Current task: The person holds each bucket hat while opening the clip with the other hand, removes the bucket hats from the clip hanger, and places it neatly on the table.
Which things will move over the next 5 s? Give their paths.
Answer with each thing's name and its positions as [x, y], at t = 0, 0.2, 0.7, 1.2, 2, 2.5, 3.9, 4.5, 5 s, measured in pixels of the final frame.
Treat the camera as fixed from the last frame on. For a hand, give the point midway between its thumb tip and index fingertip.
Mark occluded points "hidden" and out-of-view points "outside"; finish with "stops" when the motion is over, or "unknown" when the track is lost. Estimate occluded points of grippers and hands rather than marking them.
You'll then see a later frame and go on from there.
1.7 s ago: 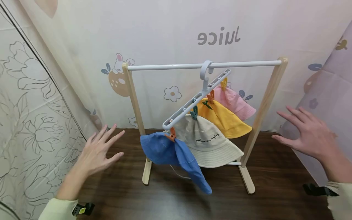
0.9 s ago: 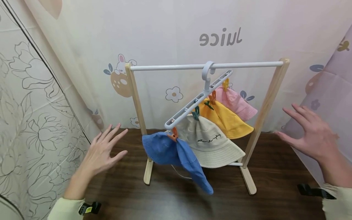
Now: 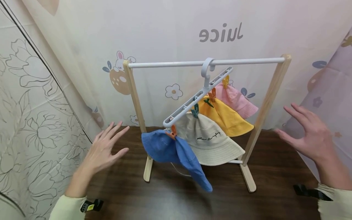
left hand: [133, 139] [134, 139] [136, 138] [138, 138] [139, 139] [139, 140] [146, 140] [150, 138] [153, 138]
right hand: [288, 120] [288, 120] [287, 120] [280, 122] [270, 126] [265, 127] [250, 133] [242, 134] [234, 134]

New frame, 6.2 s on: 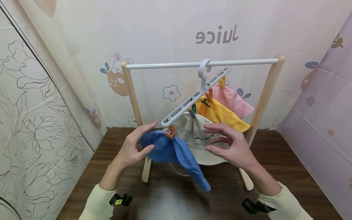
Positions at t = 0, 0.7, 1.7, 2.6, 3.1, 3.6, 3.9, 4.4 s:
left hand: [160, 135] [164, 137] [165, 140] [163, 142] [163, 143] stops
right hand: [212, 138] [205, 139] [197, 139] [190, 135] [187, 135] [184, 135] [182, 135] [179, 135]

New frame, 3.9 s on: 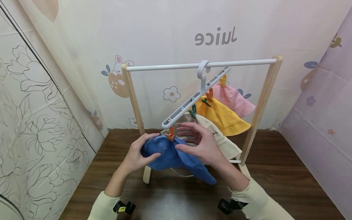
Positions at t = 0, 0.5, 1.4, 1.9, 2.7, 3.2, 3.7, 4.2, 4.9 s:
right hand: [182, 135] [180, 135] [175, 134] [174, 134] [172, 133] stops

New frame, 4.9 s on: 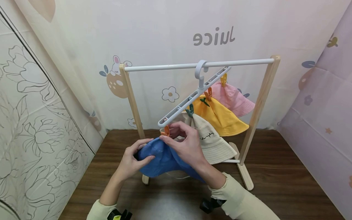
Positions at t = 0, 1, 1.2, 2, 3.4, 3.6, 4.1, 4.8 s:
blue bucket hat: [167, 159] [167, 160] [167, 161] [167, 161] [168, 164] [167, 165] [167, 167] [163, 167]
left hand: [157, 149] [158, 150] [158, 150] [158, 151] [157, 154] [157, 155] [156, 157] [154, 158]

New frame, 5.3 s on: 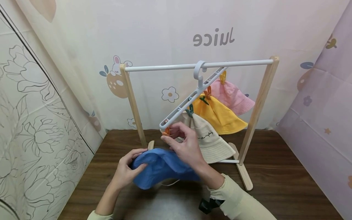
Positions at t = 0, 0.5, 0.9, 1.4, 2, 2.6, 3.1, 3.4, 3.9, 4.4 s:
blue bucket hat: [161, 167] [160, 168] [158, 169] [157, 169] [156, 169] [156, 169] [155, 169] [154, 169] [154, 168] [151, 168]
orange hanger clip: [167, 132] [166, 132] [165, 133] [164, 132] [163, 131] [162, 130] [159, 125] stops
left hand: [151, 158] [149, 158] [147, 160] [145, 160] [143, 160] [143, 160] [142, 160] [142, 159] [141, 159] [138, 159]
right hand: [169, 134] [168, 134] [168, 134] [167, 134] [166, 132] [166, 130] [166, 130] [166, 133] [167, 139] [171, 148]

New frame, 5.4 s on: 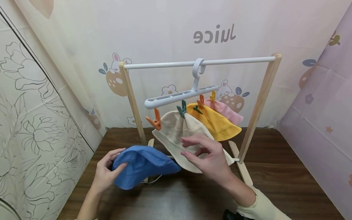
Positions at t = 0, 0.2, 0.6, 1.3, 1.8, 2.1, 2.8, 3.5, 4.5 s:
blue bucket hat: [142, 166] [141, 166] [138, 166] [134, 165] [130, 166] [127, 167] [118, 169] [110, 171] [112, 172]
left hand: [129, 157] [128, 157] [125, 157] [121, 157] [116, 158] [113, 158] [103, 161] [95, 163] [100, 162]
right hand: [187, 148] [191, 147] [196, 143] [208, 138] [214, 134] [218, 131] [225, 127] [228, 125] [223, 126]

